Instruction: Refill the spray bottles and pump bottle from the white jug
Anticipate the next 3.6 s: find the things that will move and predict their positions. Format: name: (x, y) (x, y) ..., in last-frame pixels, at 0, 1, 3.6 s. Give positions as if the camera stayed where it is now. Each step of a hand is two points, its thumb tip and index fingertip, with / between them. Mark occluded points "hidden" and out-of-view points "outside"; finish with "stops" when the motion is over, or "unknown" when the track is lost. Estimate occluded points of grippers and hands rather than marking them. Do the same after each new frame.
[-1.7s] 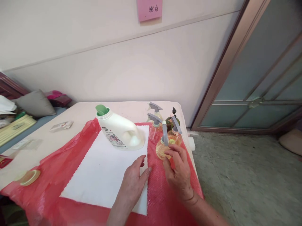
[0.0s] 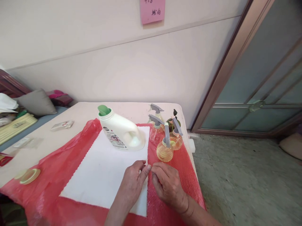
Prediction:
left hand: (149, 164)/(150, 163) (135, 168)/(121, 149) (148, 166)/(139, 149)
right hand: (155, 172)/(149, 173) (153, 169)/(152, 143) (160, 145)/(164, 134)

